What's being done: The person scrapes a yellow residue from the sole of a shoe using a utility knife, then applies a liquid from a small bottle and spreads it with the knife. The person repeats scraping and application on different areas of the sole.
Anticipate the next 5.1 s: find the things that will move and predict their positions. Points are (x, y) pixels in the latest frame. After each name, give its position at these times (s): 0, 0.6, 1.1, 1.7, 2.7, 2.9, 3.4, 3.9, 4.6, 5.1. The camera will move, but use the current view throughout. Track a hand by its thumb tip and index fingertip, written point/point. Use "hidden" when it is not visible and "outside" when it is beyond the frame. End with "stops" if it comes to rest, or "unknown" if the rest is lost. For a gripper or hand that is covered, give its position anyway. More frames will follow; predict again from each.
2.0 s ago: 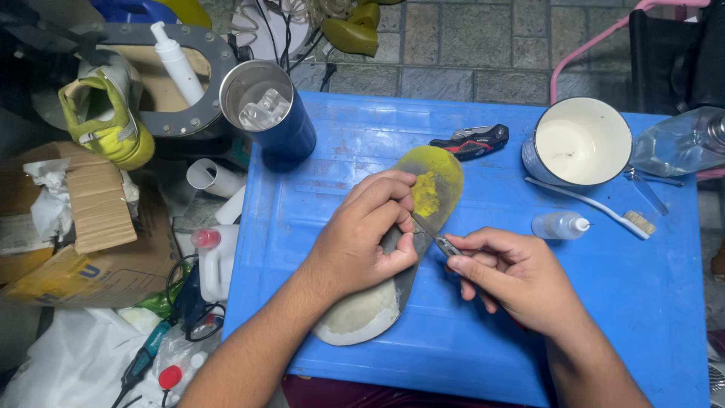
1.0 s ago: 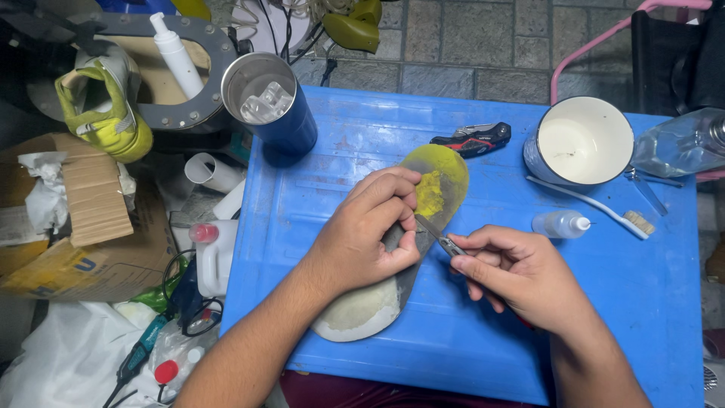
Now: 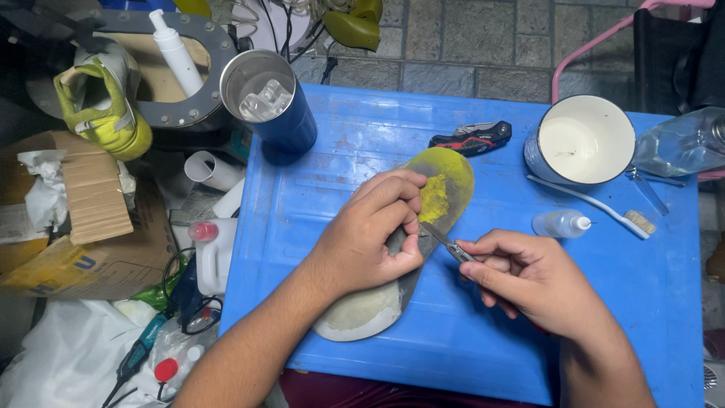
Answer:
gray and white shoe sole with yellow residue: (395, 245) (400, 241) (384, 222) (389, 228) (394, 230) (397, 228) (401, 227) (388, 225) stops
red and black snap-off utility knife: (473, 265) (487, 250) (500, 229) (483, 247) (482, 243) (480, 249) (471, 255) (442, 290) (450, 289) (450, 287)
left hand: (414, 237)/(405, 229) (427, 258)/(418, 215) (396, 263)/(404, 197) (436, 245)/(418, 234) (438, 249)/(421, 247) (436, 249)/(424, 246) (441, 241)/(429, 244) (420, 240)/(405, 236) (416, 239)/(401, 233) (416, 238)/(399, 234)
right hand: (470, 272)/(456, 254) (493, 243)/(497, 224) (500, 250)/(513, 208) (481, 264)/(491, 235) (480, 258)/(485, 231) (479, 260)/(483, 233) (471, 263)/(474, 240) (436, 300)/(440, 269) (445, 302)/(449, 275) (446, 300)/(450, 275)

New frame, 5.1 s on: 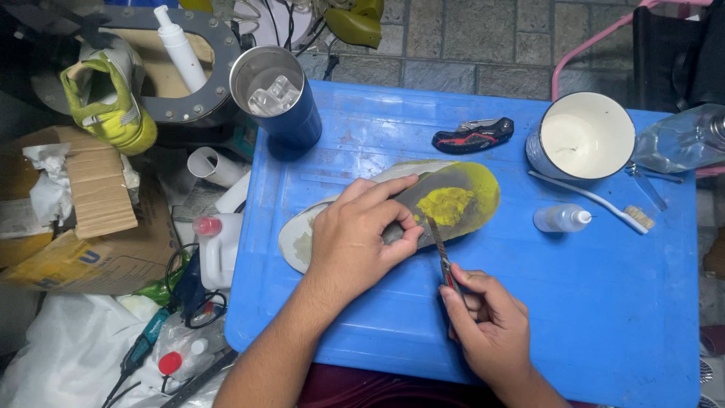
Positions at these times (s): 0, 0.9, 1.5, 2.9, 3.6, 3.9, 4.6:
red and black snap-off utility knife: (451, 283) (450, 285) (448, 276) (453, 268) (454, 272) (451, 269) (497, 264)
left hand: (417, 234)/(400, 230) (415, 233)/(400, 229) (414, 230)/(400, 226) (409, 230)/(398, 229) (406, 230)/(395, 228) (406, 231)/(395, 229) (425, 239)/(432, 208)
right hand: (447, 296)/(451, 272) (446, 299)/(447, 277) (444, 290)/(443, 268) (451, 281)/(447, 259) (452, 285)/(448, 265) (451, 283)/(446, 262) (502, 278)/(501, 248)

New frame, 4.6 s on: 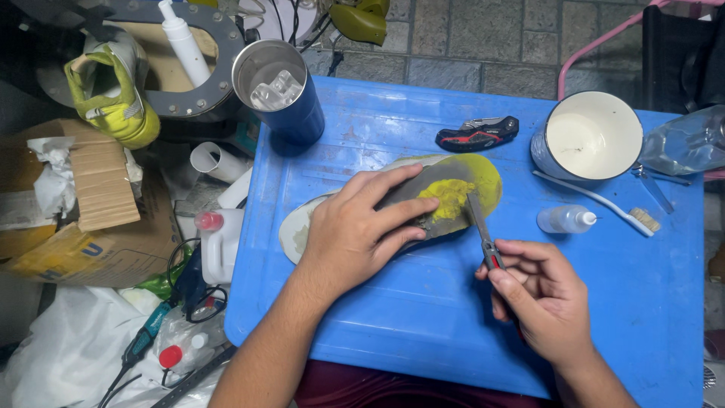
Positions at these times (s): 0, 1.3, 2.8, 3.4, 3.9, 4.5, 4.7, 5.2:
red and black snap-off utility knife: (495, 264) (500, 259) (504, 281) stops
left hand: (423, 237)/(430, 206) (429, 223)/(422, 212) (433, 229)/(427, 215) (411, 233)/(417, 213) (425, 235)/(420, 221) (423, 240)/(416, 217) (411, 228)/(411, 210) (412, 261)/(397, 248)
right hand: (500, 278)/(500, 248) (487, 266)/(510, 234) (437, 233)/(484, 153) (435, 235)/(482, 158) stops

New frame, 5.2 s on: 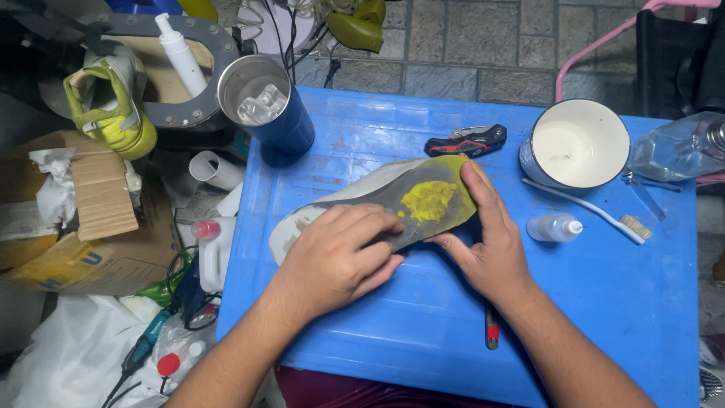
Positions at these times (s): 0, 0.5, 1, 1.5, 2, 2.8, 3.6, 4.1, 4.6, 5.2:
gray and white shoe sole with yellow residue: (376, 218) (374, 218) (379, 216) (383, 214) (375, 218) (376, 234) (386, 225) (386, 222) stops
red and black snap-off utility knife: (491, 284) (491, 284) (491, 284) (500, 261) (526, 273) (486, 240) (475, 236) (488, 263) (506, 264) (501, 264)
left hand: (399, 266)/(384, 253) (419, 251)/(418, 225) (394, 215)/(384, 206) (414, 256)/(410, 191) (407, 256)/(402, 192) (434, 256)/(410, 195) (466, 206)/(458, 193) (424, 265)/(444, 182) (423, 260)/(437, 183) (424, 258)/(436, 182)
right hand: (427, 238)/(467, 166) (429, 238)/(466, 164) (432, 237)/(472, 166) (489, 263)/(508, 237) (526, 278)/(530, 257) (490, 250)/(489, 222) (476, 252)/(466, 214) (471, 263)/(481, 249) (468, 271)/(446, 229) (462, 268)/(441, 227)

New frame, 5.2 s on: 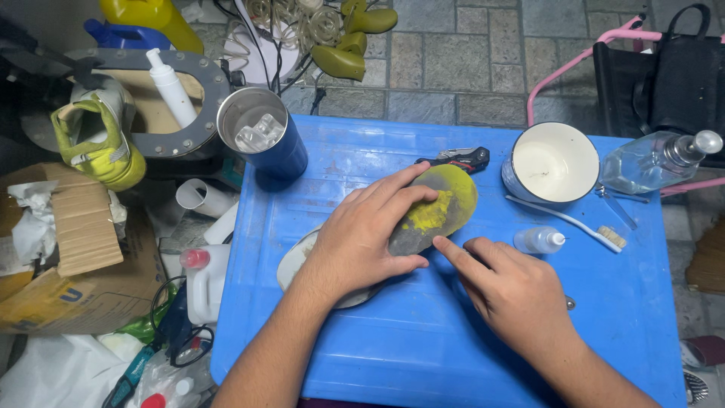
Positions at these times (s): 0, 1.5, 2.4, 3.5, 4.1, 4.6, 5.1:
gray and white shoe sole with yellow residue: (379, 235) (382, 233) (403, 229) (409, 228) stops
red and black snap-off utility knife: (496, 271) (476, 258) (466, 259) stops
left hand: (422, 269)/(431, 196) (429, 254)/(429, 195) (434, 278)/(438, 174) (441, 275)/(437, 171) stops
right hand: (458, 276)/(436, 238) (464, 261)/(468, 232) (458, 256)/(456, 252) (451, 259)/(448, 259) stops

